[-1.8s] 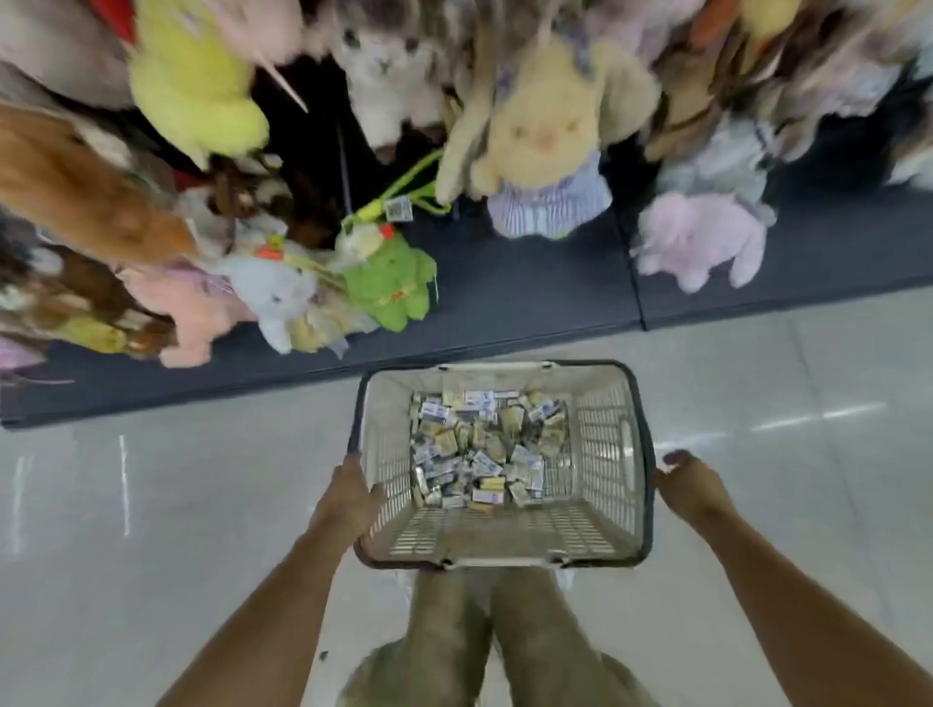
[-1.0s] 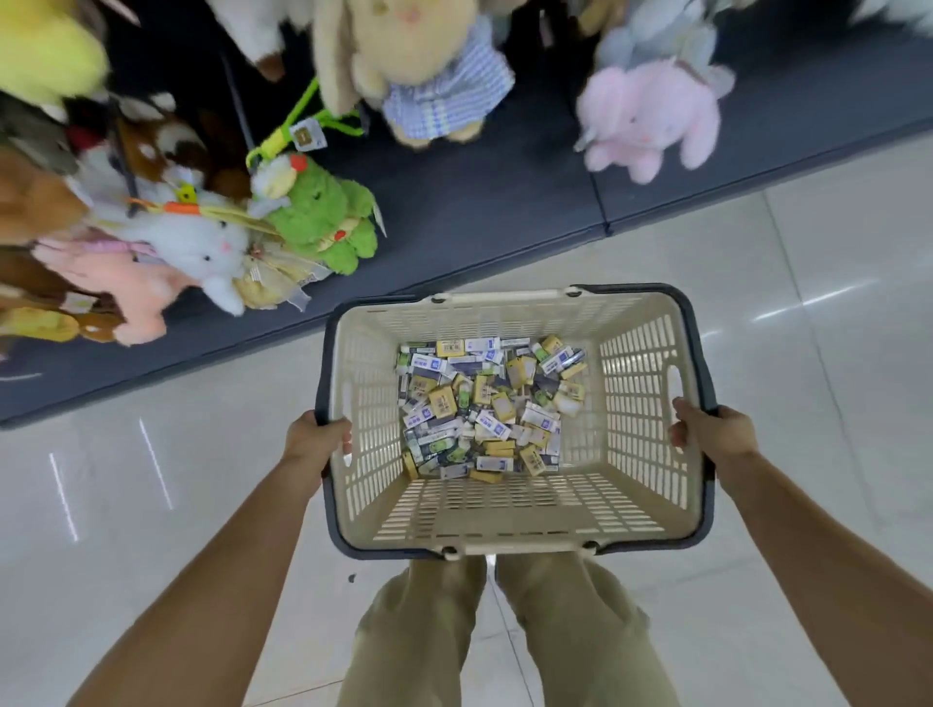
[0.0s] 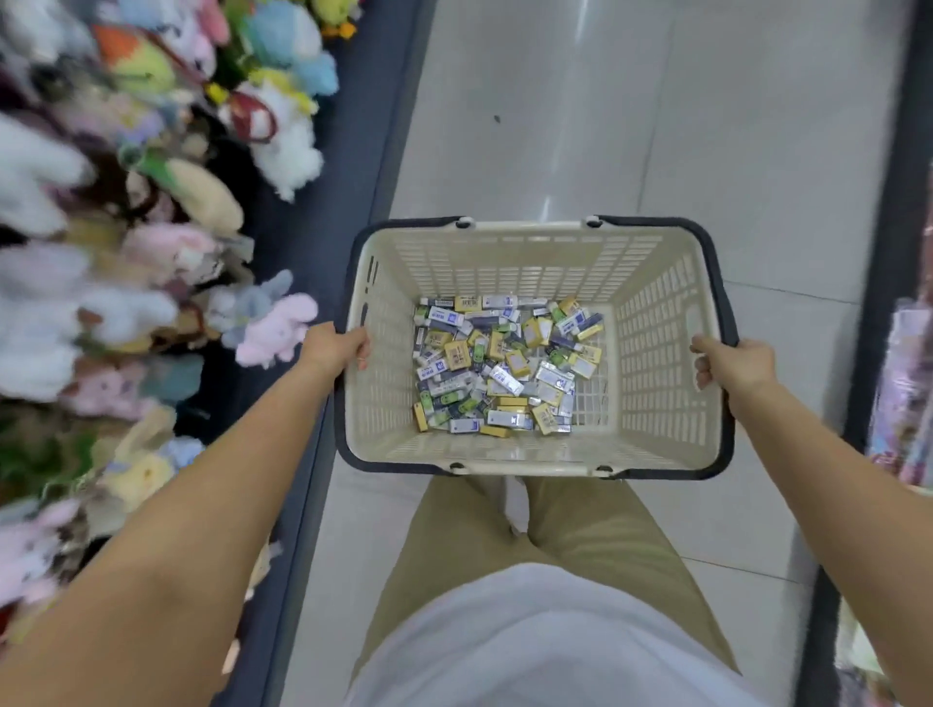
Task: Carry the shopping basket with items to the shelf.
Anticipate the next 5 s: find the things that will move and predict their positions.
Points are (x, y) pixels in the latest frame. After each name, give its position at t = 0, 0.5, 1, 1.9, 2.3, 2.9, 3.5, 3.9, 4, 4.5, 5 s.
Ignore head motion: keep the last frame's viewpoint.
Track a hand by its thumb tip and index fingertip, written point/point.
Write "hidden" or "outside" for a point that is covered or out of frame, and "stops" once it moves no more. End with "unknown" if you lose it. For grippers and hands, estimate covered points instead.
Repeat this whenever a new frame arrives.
beige shopping basket: (532, 353) (595, 151) outside outside outside outside outside outside outside outside outside
left hand: (362, 338)/(359, 345) (441, 27)/(433, 30) outside outside outside outside outside outside outside outside outside
right hand: (690, 341)/(698, 350) (784, 82)/(794, 88) outside outside outside outside outside outside outside outside outside

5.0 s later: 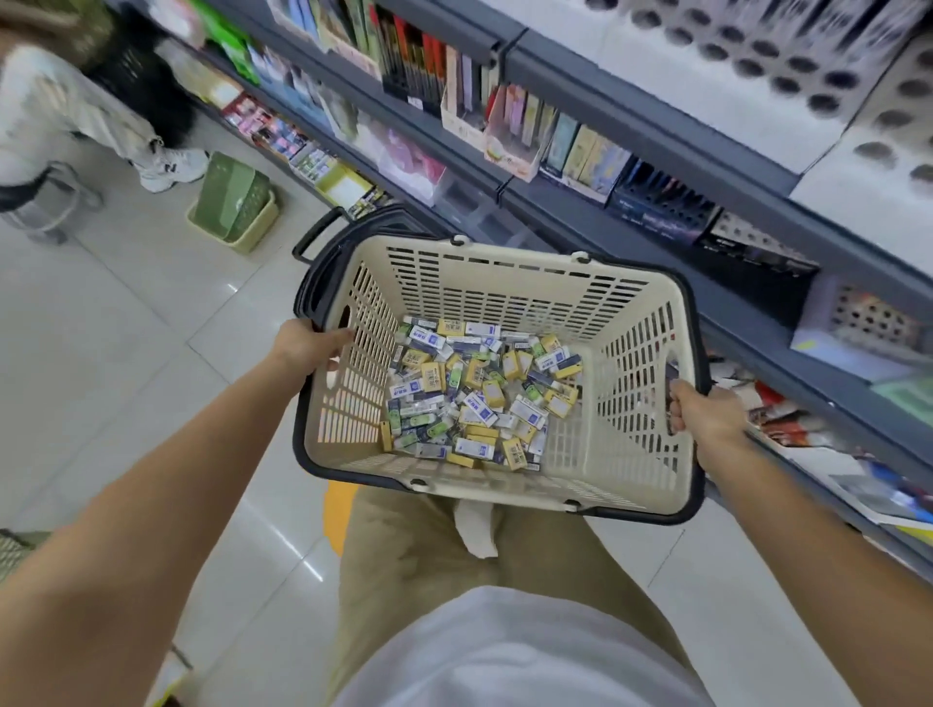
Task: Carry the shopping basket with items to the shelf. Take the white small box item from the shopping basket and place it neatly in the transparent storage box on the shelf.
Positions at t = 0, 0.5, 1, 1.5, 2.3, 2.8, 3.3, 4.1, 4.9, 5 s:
beige shopping basket: (499, 380) (446, 355) (412, 319) (414, 316) (415, 329) stops
left hand: (351, 330)/(337, 340) (331, 245)/(321, 251) (322, 217)/(321, 222) (332, 212)/(328, 211) (344, 248)/(341, 248) (367, 273)/(370, 254) (411, 307)/(415, 291) (414, 298)/(420, 284) (418, 302)/(423, 297) (419, 302)/(423, 299)
right hand: (674, 384)/(672, 398) (555, 384)/(545, 395) (496, 358)/(488, 367) (498, 354)/(486, 357) (475, 365)/(469, 366) (445, 333)/(457, 323) (441, 308)/(444, 302) (438, 307)/(438, 290) (424, 301)/(429, 293) (421, 299)/(428, 295)

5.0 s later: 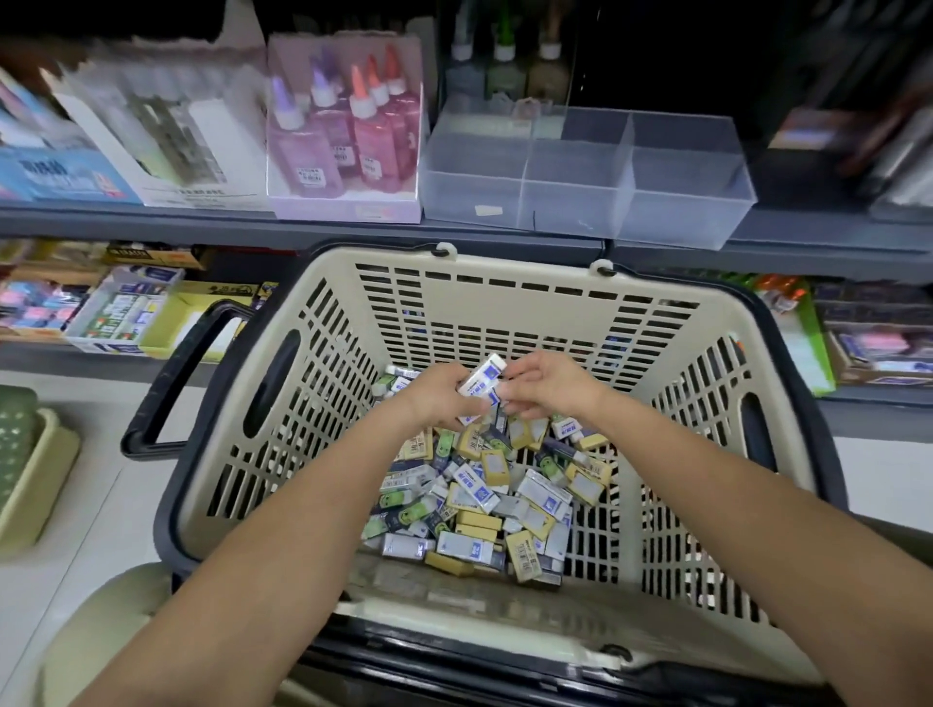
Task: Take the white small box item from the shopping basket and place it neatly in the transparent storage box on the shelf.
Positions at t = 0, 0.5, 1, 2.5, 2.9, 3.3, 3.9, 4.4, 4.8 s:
small white boxed eraser: hidden hidden hidden (471, 385) (460, 368) (470, 354) (499, 330) (458, 131) (433, 190)
small white boxed eraser: (483, 402) (494, 388) (487, 379) (425, 360) (460, 347) (465, 331) (463, 304) (391, 209) (388, 187)
small white boxed eraser: (483, 376) (489, 366) (480, 353) (410, 341) (441, 336) (441, 323) (440, 290) (366, 195) (364, 178)
left hand: (489, 405)/(486, 397) (478, 366)/(488, 378) (485, 369)/(488, 370) (421, 360)/(419, 353) (456, 359)/(459, 348) (459, 348)/(462, 332) (455, 307)/(455, 294) (383, 210)/(385, 195) (382, 192)/(382, 181)
right hand: (496, 394)/(496, 381) (497, 370)/(495, 365) (497, 364)/(504, 356) (481, 378)/(479, 386) (485, 351)/(472, 350) (481, 328)/(477, 332) (520, 318)/(514, 300) (472, 118)/(464, 104) (431, 179)/(429, 173)

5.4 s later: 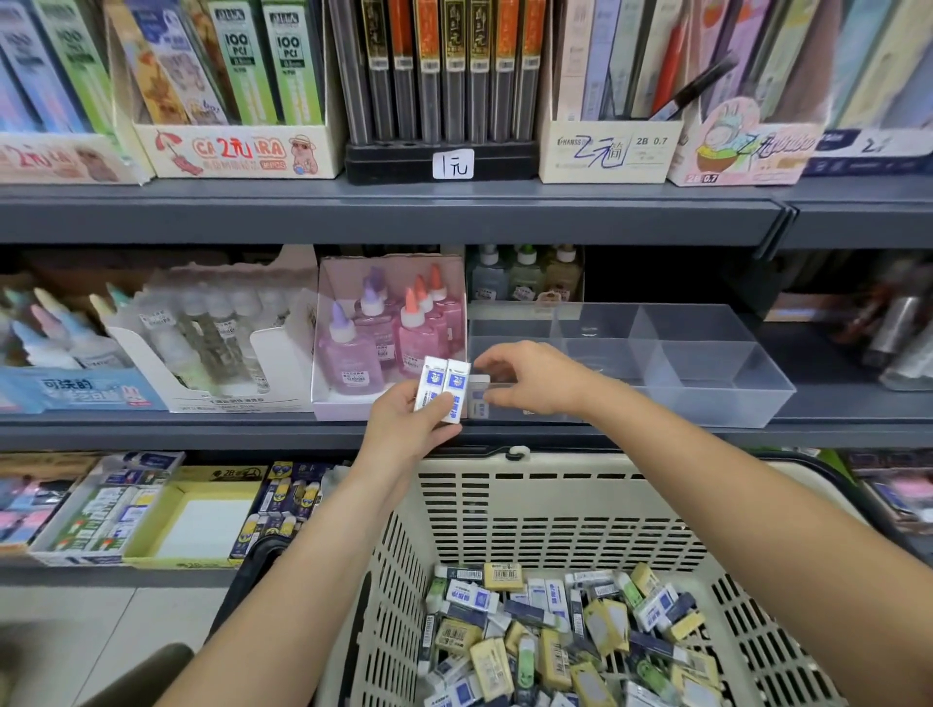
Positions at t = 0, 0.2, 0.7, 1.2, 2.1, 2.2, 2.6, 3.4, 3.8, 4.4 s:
small white boxed eraser: (455, 391) (474, 395) (479, 369) hidden hidden hidden (479, 376) stops
small white boxed eraser: (432, 385) (449, 388) (434, 370) (461, 367) (481, 371) stops
small white boxed eraser: hidden hidden hidden hidden hidden hidden hidden hidden (604, 601) (571, 606)
left hand: (450, 396)/(450, 382) (466, 400)/(469, 389) (437, 374)/(443, 374) (460, 376)/(457, 360) (464, 398)/(470, 369) (464, 397)/(469, 370) (460, 397)/(462, 370) (513, 600)/(519, 584) (440, 587)/(450, 566) (462, 617)/(466, 580)
right hand: (484, 391)/(473, 368) (474, 376)/(468, 374) (483, 358)/(476, 358) (473, 342)/(465, 349) (471, 396)/(473, 375) (471, 398)/(472, 375) (486, 393)/(494, 337) (605, 603)/(581, 575) (619, 594)/(615, 595) (574, 592)/(570, 596)

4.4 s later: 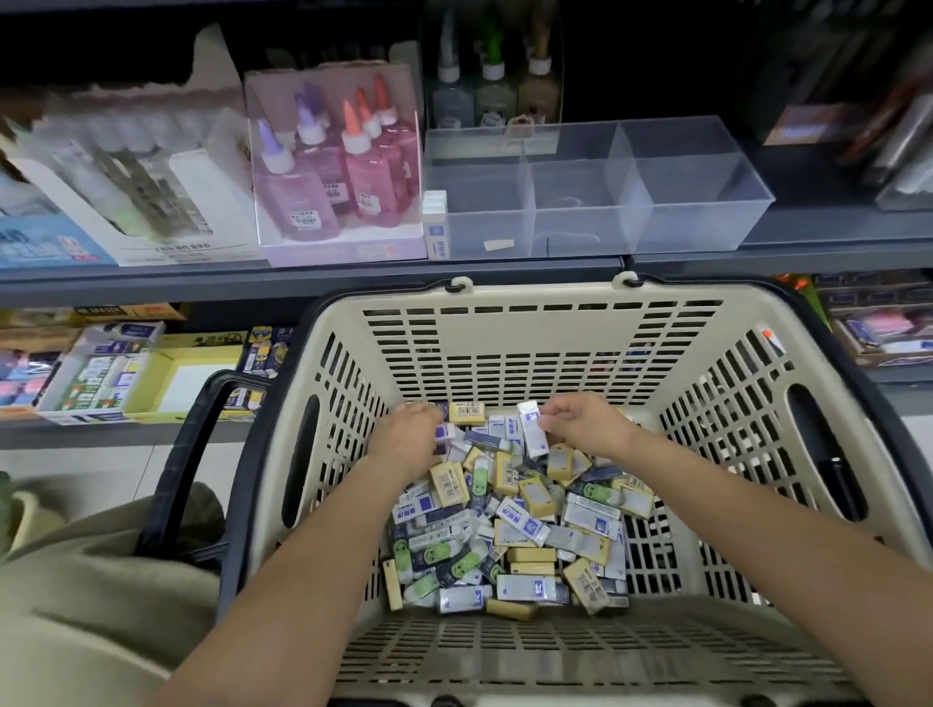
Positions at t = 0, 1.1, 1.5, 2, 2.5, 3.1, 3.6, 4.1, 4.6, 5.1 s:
small white boxed eraser: hidden hidden hidden (527, 438) (511, 367) (480, 201) (441, 177) (435, 192) stops
small white boxed eraser: (532, 429) (511, 417) (462, 418) (454, 420) (467, 379) (405, 277) (398, 206) (397, 213) (442, 141) (439, 181)
small white boxed eraser: (442, 433) (497, 412) (448, 421) (447, 391) (472, 350) (416, 241) (380, 207) (382, 200) (378, 211) (399, 207)
left hand: (437, 445)/(441, 417) (515, 414)/(519, 409) (468, 398)/(474, 404) (479, 402)/(471, 400) (503, 357)/(495, 355) (421, 251)/(419, 237) (403, 199)/(387, 185) (394, 211)/(400, 185) (390, 207)/(396, 187) (396, 214)/(403, 191)
right hand: (535, 417)/(532, 421) (515, 413)/(514, 415) (527, 416)/(513, 406) (525, 428)/(531, 421) (521, 385)/(526, 375) (490, 198)/(501, 180) (445, 175)/(448, 169) (427, 151)/(439, 186) (456, 126)/(458, 126) (445, 169)/(442, 167)

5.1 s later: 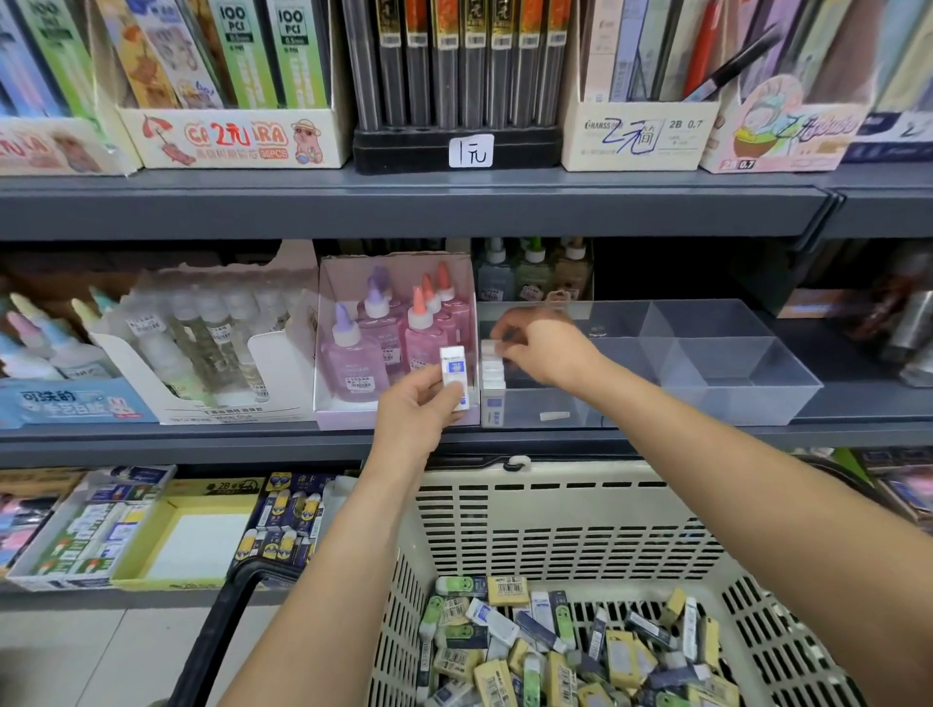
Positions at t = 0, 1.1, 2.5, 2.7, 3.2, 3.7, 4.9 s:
small white boxed eraser: (455, 376) (504, 331) (487, 345) stops
small white boxed eraser: hidden hidden (510, 635) (501, 626) (496, 617) (481, 592) (557, 547)
small white boxed eraser: hidden hidden hidden hidden hidden (504, 635) (604, 547)
left hand: (456, 387)/(465, 366) (482, 400)/(472, 370) (515, 573)/(523, 582) (487, 612)/(496, 598) (507, 618)/(466, 603) (486, 588)/(472, 575) (578, 529)/(577, 526)
right hand: (499, 341)/(494, 337) (517, 316)/(511, 307) (572, 651)/(563, 614) (540, 662)/(518, 626) (598, 608)/(604, 614) (505, 622)/(547, 596) (602, 541)/(596, 535)

